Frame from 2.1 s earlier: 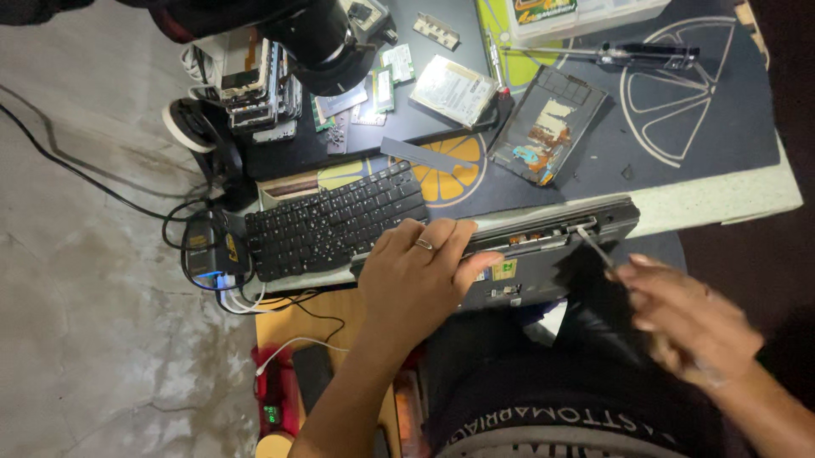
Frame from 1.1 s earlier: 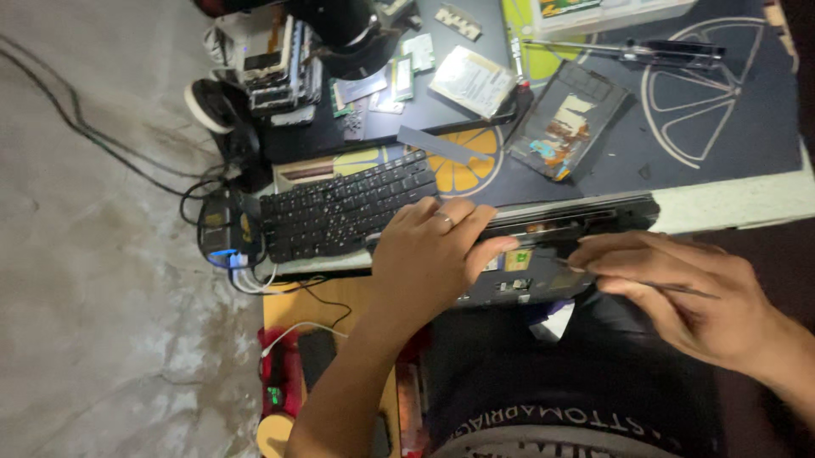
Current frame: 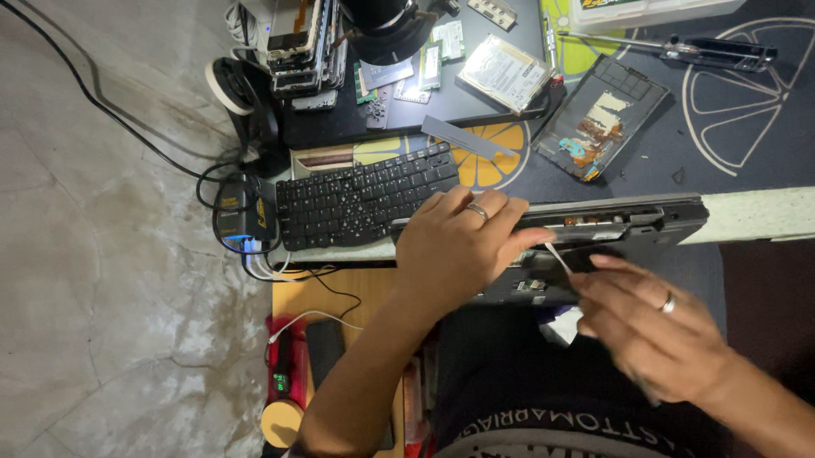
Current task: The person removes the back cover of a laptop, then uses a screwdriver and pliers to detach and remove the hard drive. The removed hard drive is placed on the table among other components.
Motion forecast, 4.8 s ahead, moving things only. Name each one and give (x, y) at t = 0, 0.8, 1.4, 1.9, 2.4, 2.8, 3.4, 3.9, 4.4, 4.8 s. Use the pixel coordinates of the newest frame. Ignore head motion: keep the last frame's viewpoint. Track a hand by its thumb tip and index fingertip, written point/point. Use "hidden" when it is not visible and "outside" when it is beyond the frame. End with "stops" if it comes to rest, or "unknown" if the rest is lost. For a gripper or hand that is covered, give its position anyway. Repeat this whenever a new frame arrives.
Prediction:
dark grey laptop: (558, 252) (555, 254) (545, 256) (542, 260) (560, 268) (570, 274) (563, 272) stops
silver optical drive: (579, 225) (579, 225) (569, 223) (559, 220) (583, 220) (586, 222) (586, 204) (579, 206) (589, 200) (588, 197)
thin metal pry tool: (573, 276) (707, 245) hidden hidden (720, 166) (696, 165) (659, 163) (629, 162) (635, 147) (635, 144)
left hand: (547, 243)/(513, 209) (533, 240)/(502, 219) (532, 241)/(514, 211) (535, 243)/(515, 206) (534, 228)/(514, 207) (542, 232)/(517, 205) (527, 208)/(504, 179) (535, 212)/(508, 167) (525, 265)/(490, 196) (526, 261)/(494, 198)
right hand: (569, 327)/(585, 305) (725, 259)/(714, 239) (599, 247)/(611, 208) (587, 236)/(607, 193) (663, 201)/(647, 182) (657, 201)/(652, 191) (681, 180)/(680, 161) (596, 209)/(597, 168) (615, 195)/(614, 156) (618, 188)/(620, 152)

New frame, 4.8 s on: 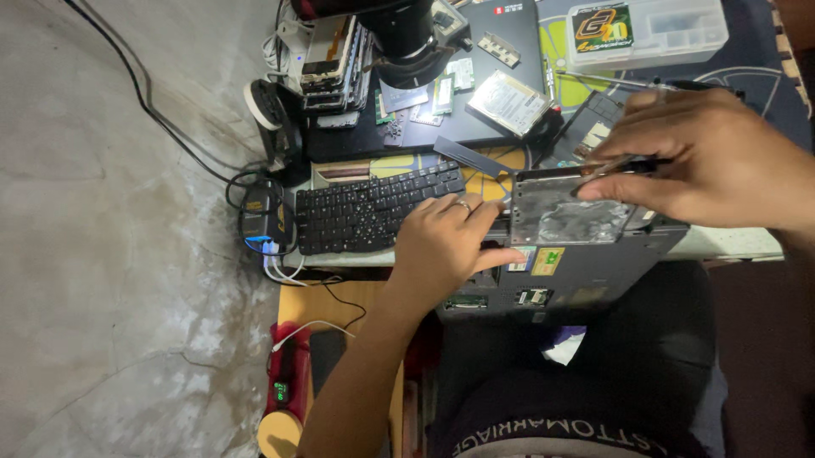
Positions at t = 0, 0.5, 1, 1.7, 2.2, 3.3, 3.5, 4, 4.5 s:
silver optical drive: (573, 207) (579, 204) (569, 206) (570, 188) (565, 203) (544, 234) (540, 234) (556, 234) (554, 238)
thin metal pry tool: (611, 167) (629, 159) (623, 170) (616, 136) (609, 154) (587, 231) (584, 243) (595, 256) (597, 258)
left hand: (521, 264)/(493, 207) (521, 264)/(494, 208) (514, 265)/(485, 208) (514, 270)/(482, 212) (514, 271)/(481, 210) (518, 290)/(485, 211) (521, 267)/(488, 208) (529, 247)/(528, 229) (533, 250)/(524, 234)
right hand: (599, 202)/(600, 173) (606, 191)/(608, 164) (609, 198)/(605, 164) (595, 167)/(596, 140) (589, 194)/(583, 160) (573, 258)/(584, 206) (580, 249)/(579, 216) (586, 254)/(599, 225) (574, 257)/(596, 230)

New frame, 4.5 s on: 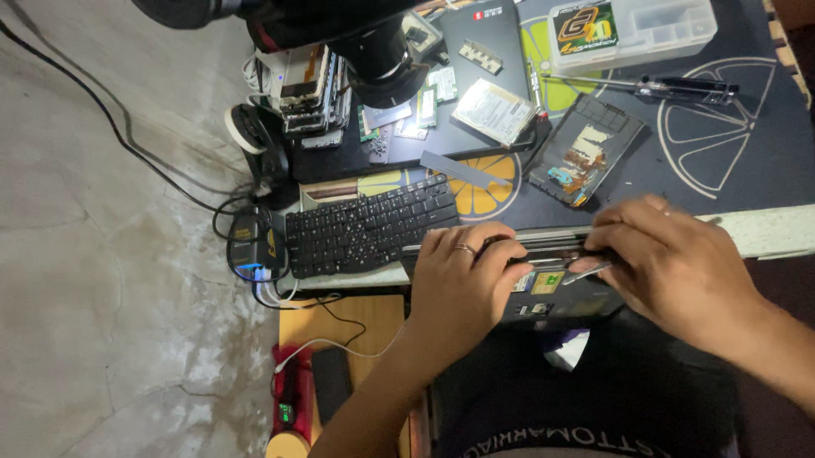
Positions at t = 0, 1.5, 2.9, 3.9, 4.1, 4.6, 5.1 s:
silver optical drive: (550, 252) (538, 251) (555, 244) (610, 146) (610, 153) (623, 147) (702, 92)
thin metal pry tool: (596, 270) (569, 255) (608, 236) (756, 55) (733, 95) (697, 157) (716, 202)
left hand: (529, 266)/(519, 250) (512, 268)/(495, 256) (527, 251)/(517, 233) (540, 277)/(500, 190) (543, 275)/(499, 186) (545, 270)/(516, 189) (543, 268)/(516, 199)
right hand: (572, 270)/(593, 241) (567, 264)/(570, 234) (606, 255)/(602, 222) (676, 90)/(672, 85) (695, 101)/(688, 111) (684, 122)/(665, 136) (711, 135)/(668, 138)

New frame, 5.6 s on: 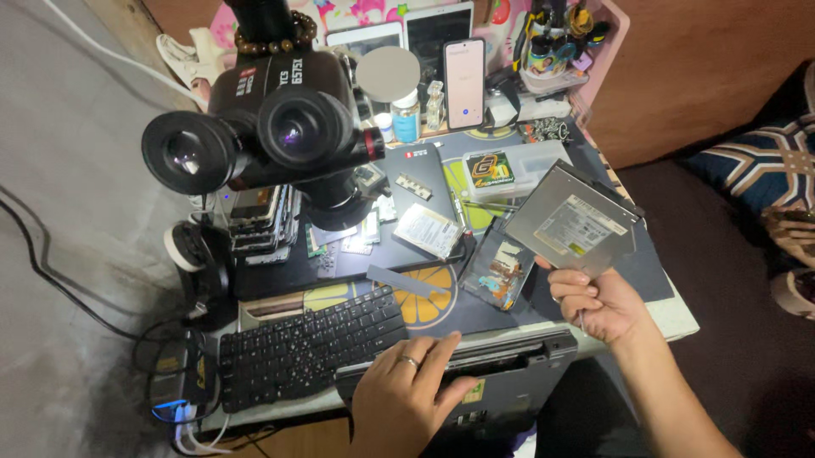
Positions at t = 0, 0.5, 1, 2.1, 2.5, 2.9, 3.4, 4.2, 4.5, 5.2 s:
dark grey laptop: (478, 388) (480, 383) (490, 379) (493, 383) (490, 383) (481, 392) (486, 396) (475, 383) (466, 383) (453, 381)
silver optical drive: (570, 221) (565, 223) (544, 246) (547, 246) (549, 246) (509, 246) (415, 231) (402, 227) stops
thin metal pry tool: (583, 316) (572, 325) hidden hidden hidden (576, 252) (470, 213) (468, 194) (526, 236) (578, 339)
left hand: (475, 385)/(452, 334) (472, 385)/(454, 340) (483, 379)/(464, 334) (493, 381)/(468, 336) (489, 380)/(466, 337) (486, 390)/(461, 347) (483, 396)/(456, 357) (476, 391)/(450, 352) (465, 385)/(436, 347) (427, 366)/(416, 345)
right hand: (571, 255)/(540, 261) (562, 260)/(535, 268) (545, 274)/(521, 291) (545, 278)/(527, 296) (561, 271)/(539, 275) (559, 234)/(551, 248) (456, 217)/(444, 212) (449, 209)/(463, 195) (518, 247)/(517, 241) (573, 357)/(563, 339)

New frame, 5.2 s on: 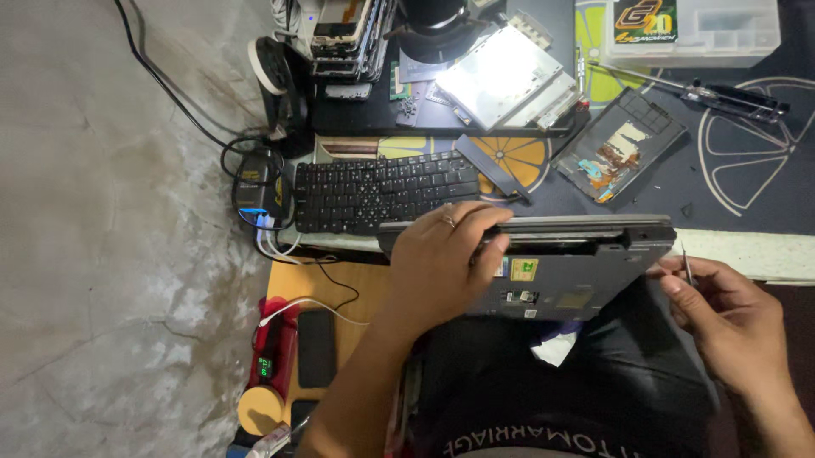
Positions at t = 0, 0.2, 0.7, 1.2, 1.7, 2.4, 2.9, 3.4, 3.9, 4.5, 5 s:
dark grey laptop: (532, 265) (523, 268) (534, 257) (546, 261) (676, 241) (664, 242) (655, 248) (671, 252) (680, 259) (655, 247) (659, 245)
thin metal pry tool: (688, 270) (660, 271) (670, 272) (680, 273) hidden hidden (783, 179) (773, 183) outside (721, 131) (642, 84)
left hand: (506, 241)/(501, 215) (482, 225)/(490, 218) (407, 271)/(369, 233) (439, 284)/(425, 249) (529, 299)/(528, 279) (534, 297)/(533, 278) (540, 312)/(513, 306) (607, 156)/(604, 146) (616, 156)/(601, 155) (583, 165)/(582, 153) (591, 160)/(584, 158)
right hand: (671, 286)/(666, 265) (634, 289)/(638, 259) (631, 278)/(625, 259) (647, 275)/(642, 263) (797, 176)/(796, 172) (747, 169)/(759, 164) (742, 175)/(772, 162) (730, 193)/(770, 174) outside (731, 136)/(729, 120) (668, 110)/(663, 96)

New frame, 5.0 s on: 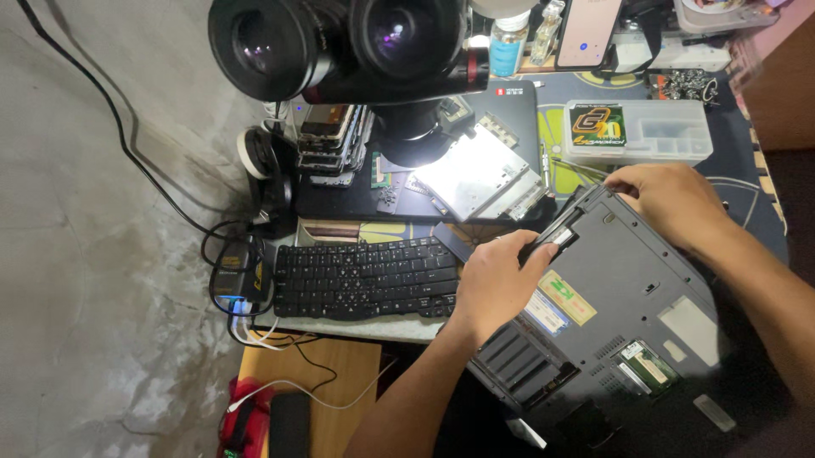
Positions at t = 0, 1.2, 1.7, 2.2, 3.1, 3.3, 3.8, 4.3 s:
silver precision screwdriver with red cap: (546, 172) (583, 147) (684, 207) (593, 258) (574, 248) (562, 248) hidden hidden
left hand: (550, 248)/(543, 242) (514, 229)/(536, 230) (516, 227)/(535, 225) (527, 230)/(537, 226) (524, 232)/(538, 228) (522, 233)/(541, 230) (529, 236)/(542, 221) (557, 250)/(569, 242)
right hand: (613, 194)/(608, 181) (594, 143)/(593, 156) (690, 203)/(689, 193) (605, 270)/(611, 253) (572, 259)/(612, 250) (588, 260)/(591, 250) (594, 254)/(577, 226) (599, 251)/(597, 230)

